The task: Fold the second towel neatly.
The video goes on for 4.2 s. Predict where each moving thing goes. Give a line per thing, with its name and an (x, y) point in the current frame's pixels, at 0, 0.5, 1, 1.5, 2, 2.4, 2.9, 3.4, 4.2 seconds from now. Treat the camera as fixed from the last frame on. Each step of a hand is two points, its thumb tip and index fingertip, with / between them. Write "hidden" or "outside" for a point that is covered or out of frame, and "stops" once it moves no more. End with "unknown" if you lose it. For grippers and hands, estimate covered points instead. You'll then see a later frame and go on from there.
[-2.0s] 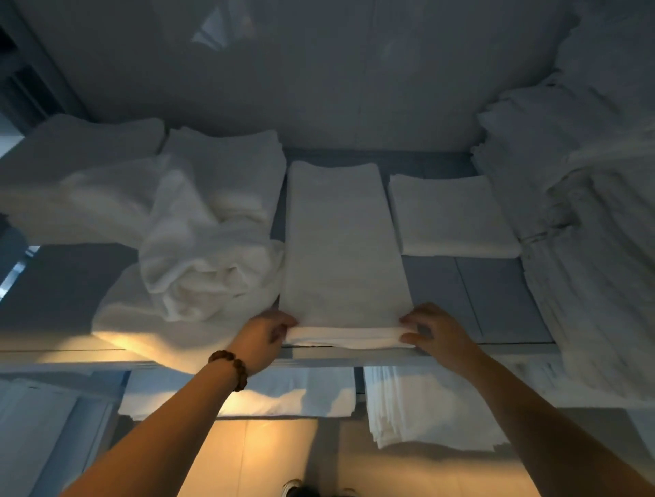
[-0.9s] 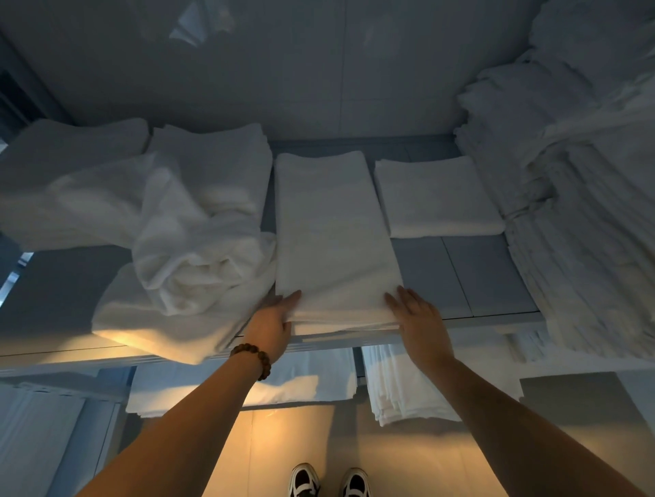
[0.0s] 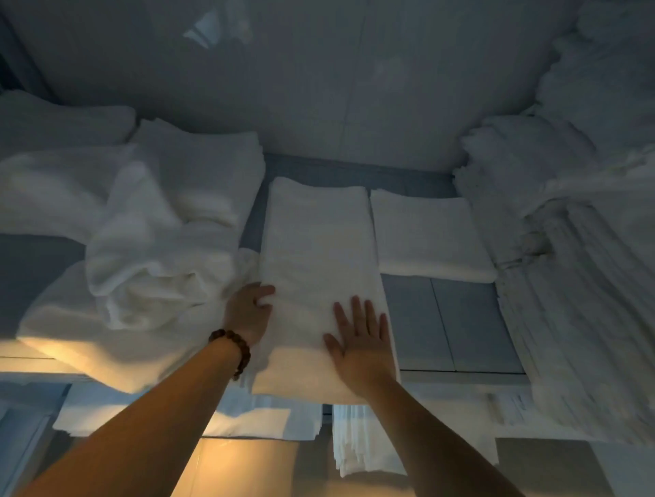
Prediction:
white towel: (320, 287) (318, 292) (321, 289) (317, 281) (316, 286) (317, 283) (317, 295) (316, 334) outside
left hand: (264, 303)/(271, 289) (282, 264)/(281, 248) (322, 274)/(319, 249) (312, 297)/(308, 267) (291, 324)/(289, 292) (286, 382)/(294, 328) (264, 385)/(293, 345) (236, 448)/(263, 422) outside
right hand: (330, 334)/(341, 301) (329, 306)/(336, 280) (329, 278)/(329, 253) (331, 304)/(334, 276) (336, 329)/(341, 297) (327, 399)/(334, 332) (368, 391)/(345, 348) (397, 485)/(380, 445) outside

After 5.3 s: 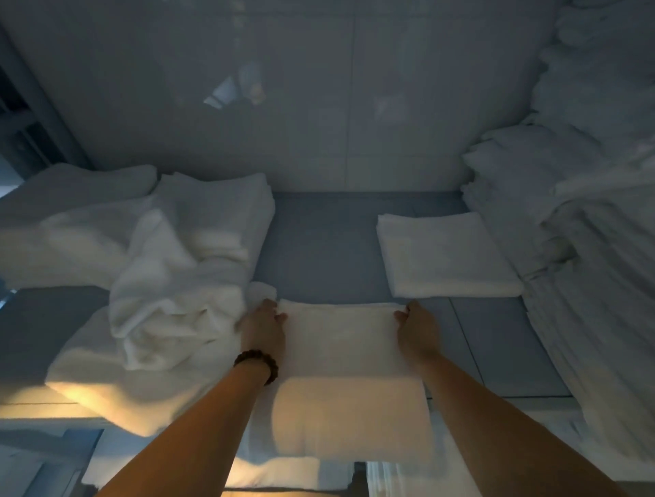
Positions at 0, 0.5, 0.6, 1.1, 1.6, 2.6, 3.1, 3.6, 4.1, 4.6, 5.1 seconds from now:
white towel: (340, 377) (343, 364) (341, 364) (337, 331) (336, 340) (338, 345) (347, 322) (434, 233) (442, 258) (443, 260) (449, 250)
left hand: (278, 311)/(271, 308) (327, 352)/(327, 326) (333, 369)/(328, 334) (332, 322)/(328, 296) (323, 360)/(312, 324) (292, 341)/(301, 330) (318, 318)/(331, 292) (398, 235)/(411, 213) (406, 258)/(408, 247) (413, 256)/(398, 248) (432, 269)/(406, 252)
right hand: (402, 312)/(404, 317) (362, 344)/(367, 314) (350, 361)/(354, 329) (339, 321)/(346, 294) (343, 355)/(360, 318) (382, 347)/(390, 320) (385, 327)/(379, 293) (491, 233)/(481, 208) (486, 254)/(479, 250) (490, 256)/(483, 239) (487, 268)/(486, 247)

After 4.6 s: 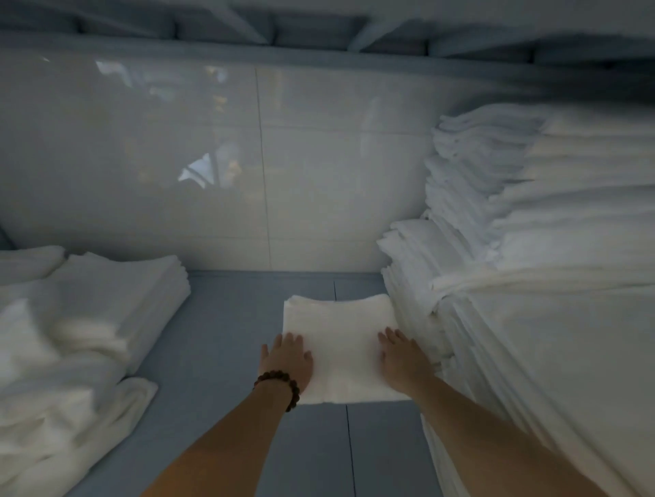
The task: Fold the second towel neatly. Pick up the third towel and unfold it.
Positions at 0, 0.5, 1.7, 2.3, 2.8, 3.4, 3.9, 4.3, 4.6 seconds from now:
white towel: (344, 348) (354, 334) stops
white towel: (51, 405) (51, 405) (51, 405) (51, 405) (24, 437) (170, 453) (197, 484) (195, 481) (191, 485)
left hand: (304, 347)/(297, 336) (278, 375)/(264, 352) outside outside/(2, 413) outside (110, 327)/(111, 333) (139, 477)/(156, 468) outside outside/(156, 484)
right hand: (383, 347)/(381, 327) (344, 371)/(354, 344) outside/(37, 437) (43, 418)/(76, 396) (86, 360)/(94, 347) (239, 320)/(239, 315) (222, 488)/outside (208, 433)/(223, 399) (219, 427)/(227, 416)

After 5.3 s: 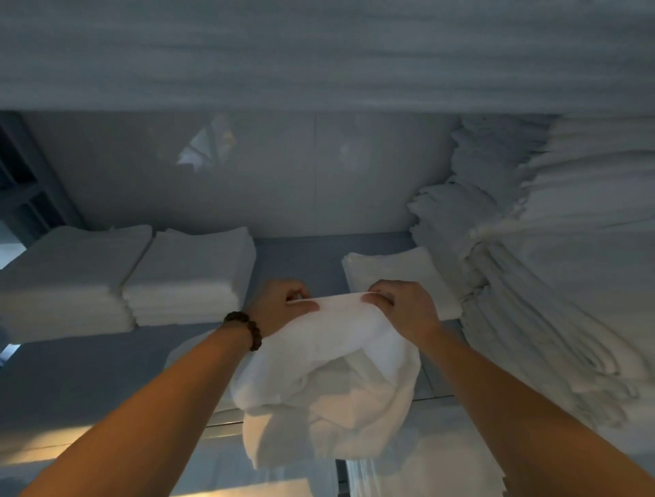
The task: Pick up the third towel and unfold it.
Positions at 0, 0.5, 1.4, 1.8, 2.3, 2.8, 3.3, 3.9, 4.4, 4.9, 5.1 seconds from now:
white towel: (327, 374) (335, 364) (348, 380) (346, 363) (325, 359) (303, 359) (262, 335) (240, 346) (234, 352) (225, 371) (225, 373)
left hand: (316, 303)/(306, 305) (251, 317)/(230, 329) (288, 280)/(281, 270) (328, 250)/(323, 262) (304, 242)/(296, 225) (315, 266)/(307, 267) (224, 228)/(216, 230) (255, 260)/(237, 265) (223, 263)/(220, 241) (211, 274)/(210, 229) (199, 254)/(202, 244)
right hand: (366, 291)/(369, 295) (409, 281)/(420, 289) (360, 270)/(365, 275) (345, 261)/(348, 260) (354, 273)/(352, 278) (309, 255)/(313, 258) (322, 276)/(334, 288) (275, 257)/(278, 252) (272, 260)/(263, 252) (212, 277)/(212, 266) (204, 277)/(207, 269)

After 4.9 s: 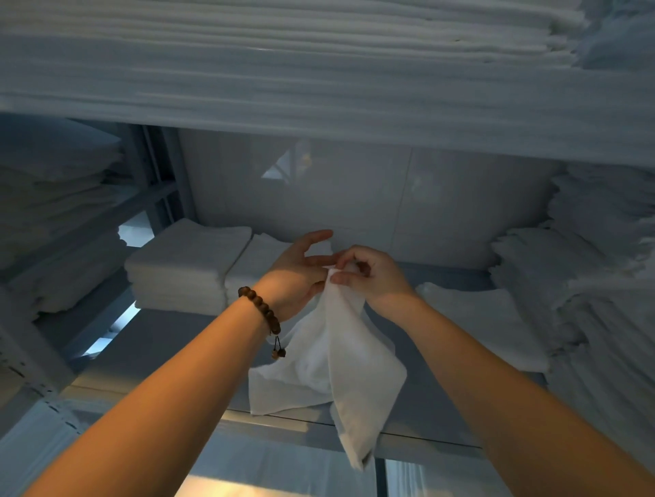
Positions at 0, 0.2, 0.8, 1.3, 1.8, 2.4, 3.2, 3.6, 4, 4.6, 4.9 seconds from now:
white towel: (333, 364) (332, 365) (330, 369) (287, 363) (241, 383) outside outside outside outside outside outside
left hand: (330, 277)/(335, 238) (323, 258)/(327, 249) (327, 268)/(318, 261) (252, 251)/(263, 247) (203, 262)/(219, 264) (41, 322)/(85, 314) outside outside outside (66, 441)/(93, 407) (219, 451)/(222, 439)
right hand: (330, 279)/(334, 270) (324, 278)/(329, 271) (321, 268)/(317, 266) (273, 280)/(273, 275) (238, 299)/(248, 300) (248, 445)/(282, 479) outside (319, 427)/(320, 424) (380, 373)/(378, 364) (445, 410)/(446, 408) (363, 439)/(370, 450)

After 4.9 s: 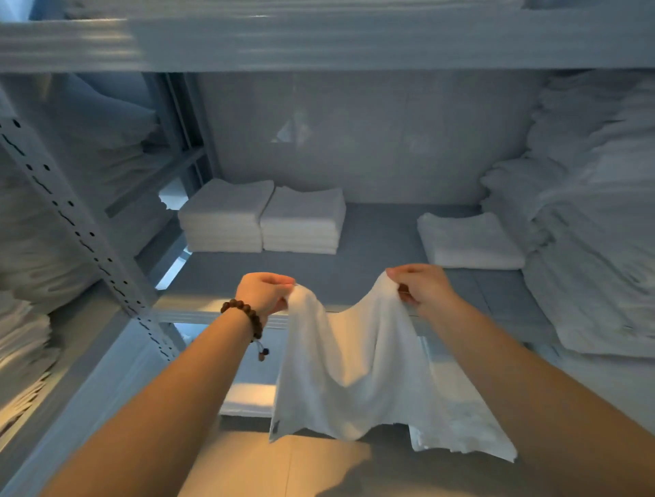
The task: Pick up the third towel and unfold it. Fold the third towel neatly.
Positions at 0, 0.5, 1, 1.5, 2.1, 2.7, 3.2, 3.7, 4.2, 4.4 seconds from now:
white towel: (348, 369) (341, 378) (333, 357) (313, 322) (329, 307) (368, 307) (401, 278) (394, 261) (384, 257) (383, 266)
left hand: (294, 291)/(294, 285) (356, 284)/(352, 284) (332, 266)/(334, 266) (297, 233)/(304, 235) (256, 228)/(258, 224) (314, 241)/(318, 231) (351, 232)/(381, 213) (362, 204)/(371, 195) (365, 208)/(367, 204) (363, 209)/(372, 204)
right hand: (386, 275)/(391, 278) (354, 282)/(354, 287) (372, 288)/(373, 285) (360, 331)/(356, 310) (401, 225)/(402, 224) (448, 243)/(449, 235) (480, 225)/(463, 213) (441, 200)/(417, 193) (418, 203)/(400, 200) (418, 214)/(404, 202)

